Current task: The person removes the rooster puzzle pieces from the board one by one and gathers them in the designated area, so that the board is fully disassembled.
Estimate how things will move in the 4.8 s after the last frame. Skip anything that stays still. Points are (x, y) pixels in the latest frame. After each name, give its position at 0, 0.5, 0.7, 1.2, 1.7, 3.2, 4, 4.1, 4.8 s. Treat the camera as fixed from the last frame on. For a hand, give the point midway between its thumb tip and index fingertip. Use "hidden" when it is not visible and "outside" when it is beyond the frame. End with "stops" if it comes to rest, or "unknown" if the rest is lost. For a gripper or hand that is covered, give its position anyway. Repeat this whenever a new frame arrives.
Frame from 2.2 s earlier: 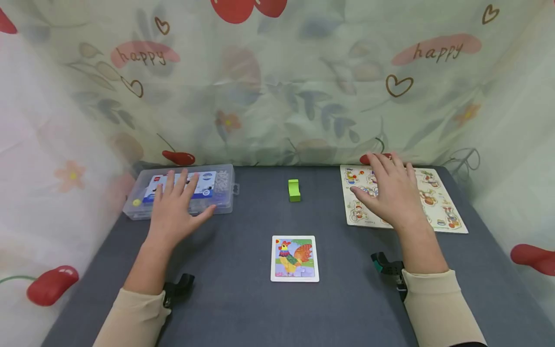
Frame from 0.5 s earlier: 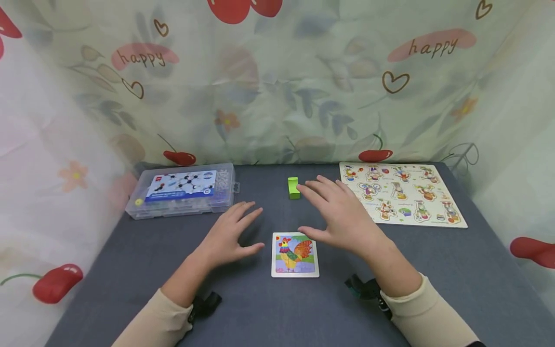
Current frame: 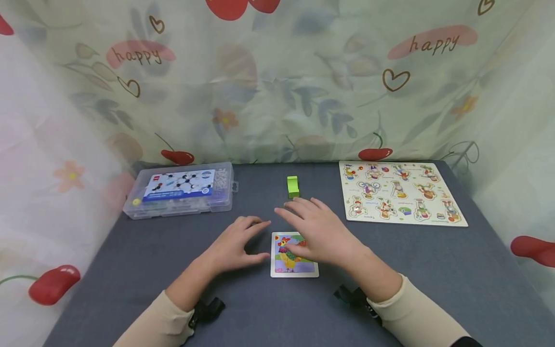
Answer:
left hand: (270, 237) (275, 245) stops
right hand: (280, 227) (279, 240) (280, 242) (282, 240) (281, 240) (279, 241) (281, 234) (281, 234) (283, 229)

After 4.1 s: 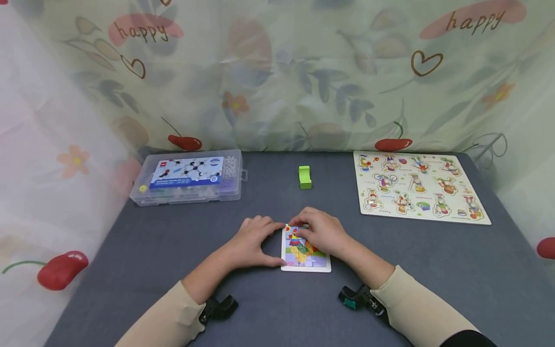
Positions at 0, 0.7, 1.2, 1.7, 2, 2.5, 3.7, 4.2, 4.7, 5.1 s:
jigsaw piece with sun and rooster head: (291, 232) (293, 228) (308, 211) (323, 210) (344, 211) (346, 225) (347, 233) stops
right hand: (292, 227) (295, 223) (311, 207) (323, 202) (344, 204) (348, 217) (340, 199) (299, 232) stops

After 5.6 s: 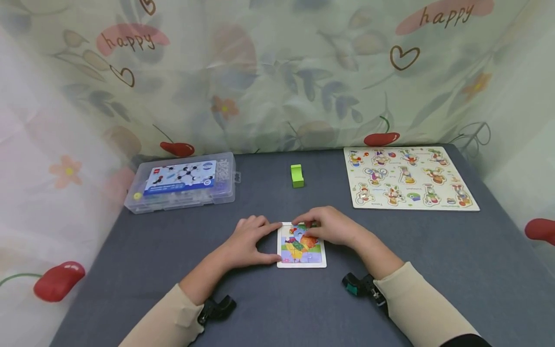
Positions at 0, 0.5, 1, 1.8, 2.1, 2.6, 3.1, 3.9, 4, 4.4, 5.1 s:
blue and green jigsaw piece with red tab: (298, 231) (298, 230) (299, 231) (299, 230) (300, 224) (312, 215) (326, 209) (363, 209) (365, 210) (362, 219) (359, 225)
left hand: (282, 239) (282, 239) (284, 245) (291, 251) (291, 251) (291, 250) (286, 241) stops
right hand: (297, 227) (297, 227) (298, 229) (299, 224) (300, 221) (314, 212) (331, 207) (366, 204) (367, 205) (366, 215) (363, 218)

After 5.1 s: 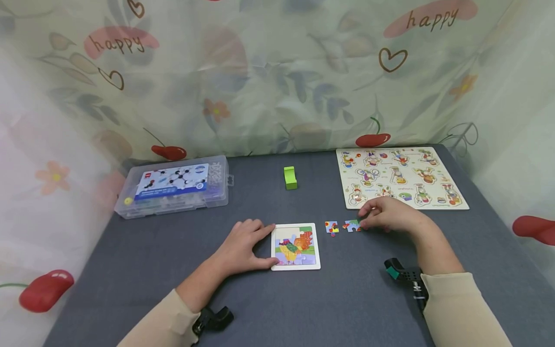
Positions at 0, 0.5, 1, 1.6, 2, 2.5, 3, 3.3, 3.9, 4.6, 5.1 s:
green and orange jigsaw piece: (306, 234) (306, 234) (306, 234) (306, 234) (306, 234) (306, 234) (307, 232) (304, 232) (305, 231) (307, 222) (321, 204)
right hand: (356, 219) (352, 211) (327, 217) (307, 234) (308, 232) (308, 232) (308, 231) (305, 229) (305, 230) (307, 220) (325, 204)

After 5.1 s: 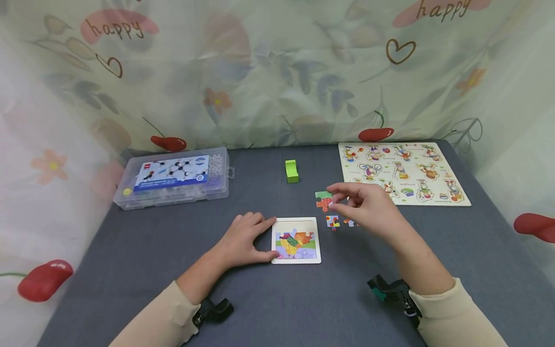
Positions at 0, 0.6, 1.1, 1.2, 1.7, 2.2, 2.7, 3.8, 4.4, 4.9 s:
green and orange jigsaw piece: (323, 200) (366, 188) (395, 187) (398, 189) (393, 202) (377, 218) stops
right hand: (327, 200) (369, 187) (399, 187) (401, 188) (394, 200) (378, 214) (374, 217) (364, 193) (328, 207) (296, 225)

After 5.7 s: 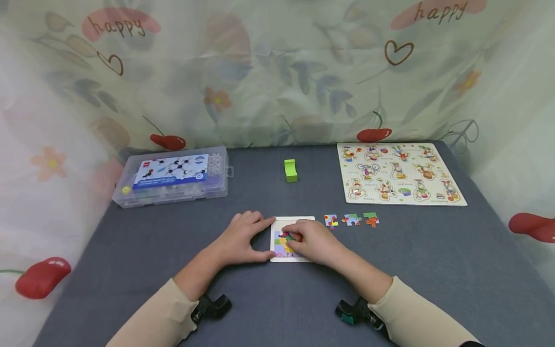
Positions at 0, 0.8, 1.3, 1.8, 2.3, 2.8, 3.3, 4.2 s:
jigsaw piece with purple and yellow rooster chest: (282, 239) (281, 238) (282, 236) (282, 238) (282, 237) (282, 237) (285, 228) (310, 220)
right hand: (284, 234) (284, 235) (285, 233) (283, 233) (283, 233) (282, 232) (286, 224) (316, 219)

